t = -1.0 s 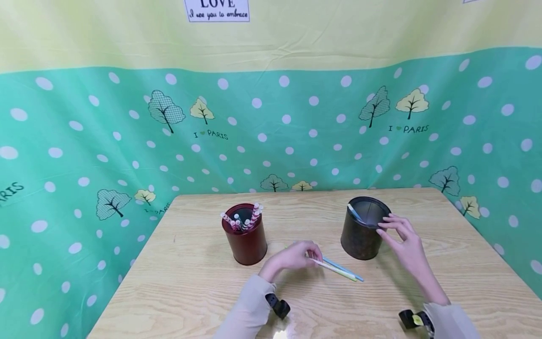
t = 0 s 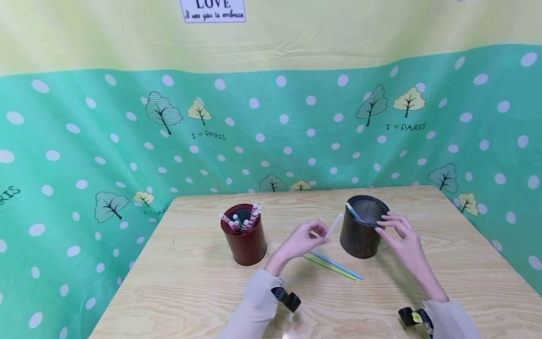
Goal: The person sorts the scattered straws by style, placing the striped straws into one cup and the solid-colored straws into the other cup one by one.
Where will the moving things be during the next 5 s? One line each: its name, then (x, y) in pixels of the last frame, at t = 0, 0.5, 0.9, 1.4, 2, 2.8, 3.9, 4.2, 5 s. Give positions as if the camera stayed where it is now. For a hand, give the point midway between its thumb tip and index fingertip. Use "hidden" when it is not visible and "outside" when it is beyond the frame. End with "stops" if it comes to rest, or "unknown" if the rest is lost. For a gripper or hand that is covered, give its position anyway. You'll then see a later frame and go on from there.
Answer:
white straw: (327, 236) (332, 220) (334, 204) (339, 194) (348, 199) (358, 216) stops
left hand: (327, 239) (330, 222) (334, 208) (340, 197) (347, 198) (346, 205) (323, 256) (321, 261) (319, 268)

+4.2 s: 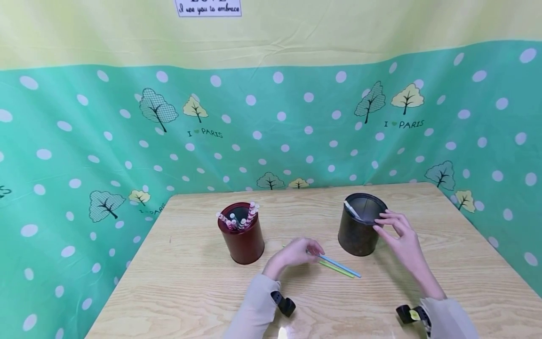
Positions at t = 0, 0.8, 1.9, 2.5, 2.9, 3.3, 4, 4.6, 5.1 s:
green straw: (319, 263) (316, 264) (315, 270) (317, 265) (318, 256) (323, 247) (327, 228) (331, 207) (336, 194)
left hand: (319, 260) (317, 267) (314, 275) (316, 270) (317, 259) (324, 251) (327, 228) (329, 207) (333, 194)

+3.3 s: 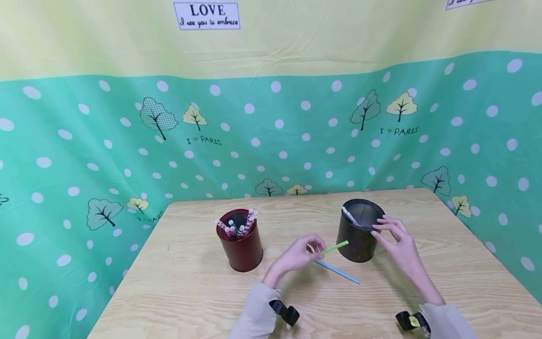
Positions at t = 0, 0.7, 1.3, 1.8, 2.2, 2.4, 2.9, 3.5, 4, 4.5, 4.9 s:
green straw: (322, 252) (326, 233) (329, 212) (333, 199) (339, 199) (345, 203) (353, 216) stops
left hand: (322, 256) (325, 233) (326, 211) (331, 198) (336, 198) (340, 199) (343, 206) (334, 222) (332, 245) (329, 259) (326, 266)

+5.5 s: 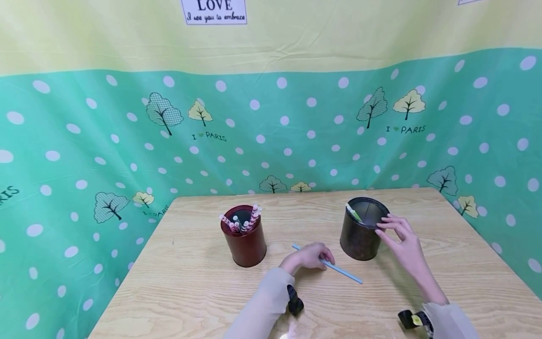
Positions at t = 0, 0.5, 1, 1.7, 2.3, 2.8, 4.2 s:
blue straw: (326, 263) (324, 263) (323, 263) (325, 256) (328, 249) (332, 236) (348, 204)
left hand: (327, 269) (327, 269) (325, 269) (327, 260) (329, 251) (332, 238) (347, 202)

